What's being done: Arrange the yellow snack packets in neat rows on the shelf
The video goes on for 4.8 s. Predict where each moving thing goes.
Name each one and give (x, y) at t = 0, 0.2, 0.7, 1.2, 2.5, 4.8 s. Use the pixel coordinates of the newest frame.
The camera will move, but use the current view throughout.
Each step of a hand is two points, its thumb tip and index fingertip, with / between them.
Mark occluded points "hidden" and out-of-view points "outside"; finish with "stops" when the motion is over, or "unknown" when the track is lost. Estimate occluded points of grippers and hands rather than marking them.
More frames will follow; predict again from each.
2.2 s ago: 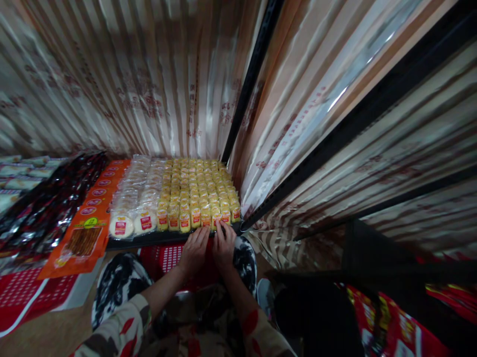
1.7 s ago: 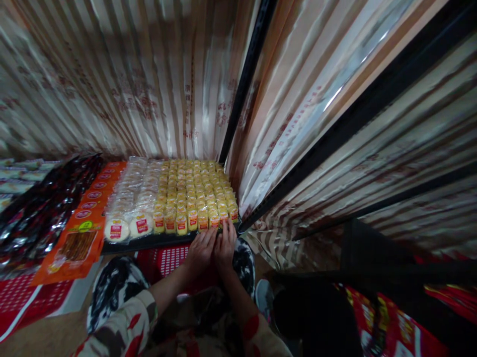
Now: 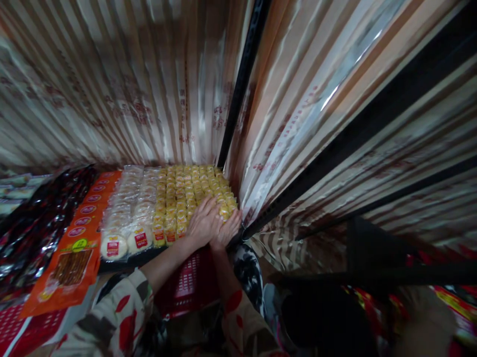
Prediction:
left hand: (217, 216)/(221, 206) (225, 208)/(226, 197) (227, 208)/(226, 199) (209, 219)/(206, 201) (210, 237)/(212, 205) unknown
right hand: (222, 218)/(237, 209) (224, 218)/(237, 209) (225, 219)/(236, 209) (225, 220)/(236, 209) (221, 227)/(238, 217) (218, 252)/(222, 235)

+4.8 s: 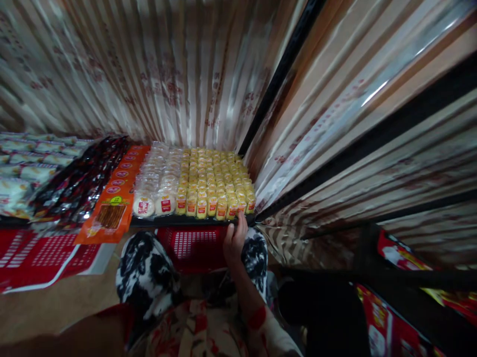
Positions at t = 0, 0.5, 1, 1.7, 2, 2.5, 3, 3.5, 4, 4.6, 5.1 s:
right hand: (233, 227)/(238, 214) (234, 224)/(239, 211) (231, 209)/(245, 198) (239, 204)/(250, 195) (238, 207)/(249, 197) (224, 221)/(224, 212) (224, 225)/(223, 214) (222, 244)/(218, 233) (199, 269)/(197, 254) (153, 280)/(156, 262) (167, 274)/(168, 256)

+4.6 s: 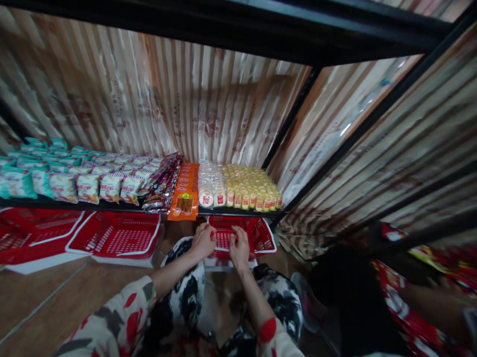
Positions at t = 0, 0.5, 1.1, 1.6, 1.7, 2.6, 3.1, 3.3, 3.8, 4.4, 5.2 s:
left hand: (212, 238)/(216, 233) (209, 250)/(214, 246) (225, 228)/(229, 225) (237, 220)/(243, 216) (240, 218)/(245, 213) (247, 216)/(254, 211) (257, 218)/(264, 214) (260, 219)/(267, 215) (263, 219)/(267, 216) (260, 218)/(264, 215) (261, 216)/(268, 212)
right hand: (235, 236)/(232, 228) (240, 236)/(237, 228) (247, 217)/(246, 208) (246, 215)/(246, 205) (247, 215)/(246, 205) (271, 208)/(279, 205) (275, 204)/(283, 202) (278, 202)/(286, 201) (277, 201)/(284, 198) (278, 198)/(285, 197) (282, 200)/(286, 198)

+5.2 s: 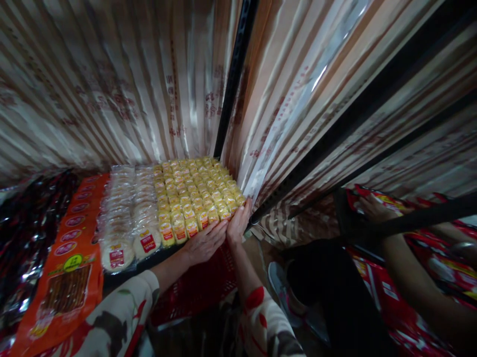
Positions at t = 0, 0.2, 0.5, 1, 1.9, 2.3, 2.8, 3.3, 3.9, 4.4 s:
left hand: (218, 245)/(227, 233) (217, 245)/(226, 235) (219, 244)/(227, 235) (228, 204)/(226, 193) (233, 197)/(233, 188) (237, 197)/(235, 190) (218, 219)/(221, 214) (213, 249)/(222, 238) stops
right hand: (244, 209)/(248, 199) (243, 210)/(248, 200) (241, 209)/(249, 200) (233, 207)/(247, 199) (235, 208)/(245, 199) (235, 209)/(245, 199) (236, 208)/(245, 199) (243, 211)/(248, 201) (234, 227)/(232, 220) (232, 228)/(227, 223)

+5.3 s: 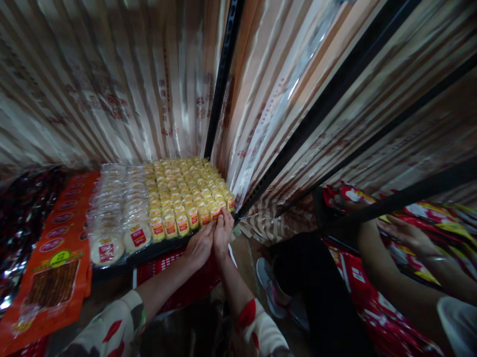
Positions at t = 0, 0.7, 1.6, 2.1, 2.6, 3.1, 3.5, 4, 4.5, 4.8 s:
left hand: (212, 237)/(220, 226) (208, 237)/(215, 229) (194, 248)/(201, 235) (200, 248)/(207, 235) (201, 251)/(208, 242) (193, 262)/(195, 262) (169, 306)/(174, 300) outside unknown
right hand: (223, 217)/(222, 209) (227, 209)/(231, 201) (217, 216)/(213, 216) (220, 219)/(218, 216) (221, 220)/(218, 215) (214, 225)/(215, 221) (202, 253)/(204, 243) (137, 353)/(148, 328) unknown

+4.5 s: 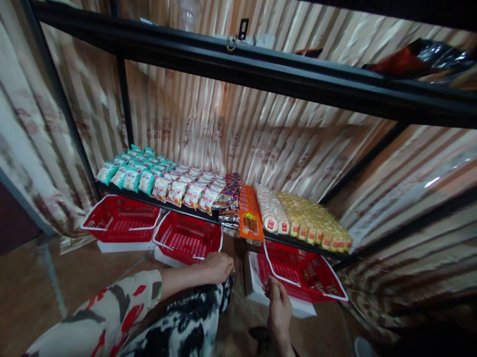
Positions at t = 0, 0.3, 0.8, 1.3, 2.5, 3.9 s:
left hand: (229, 268)/(231, 272) (199, 277)/(202, 283) (159, 270)/(164, 276) (114, 226)/(119, 231) (116, 219)/(121, 222) (155, 195)/(165, 189)
right hand: (273, 282)/(269, 280) (261, 307)/(259, 302) (216, 299)/(217, 295) (173, 241)/(174, 246) (147, 210)/(150, 211) (175, 198)/(177, 189)

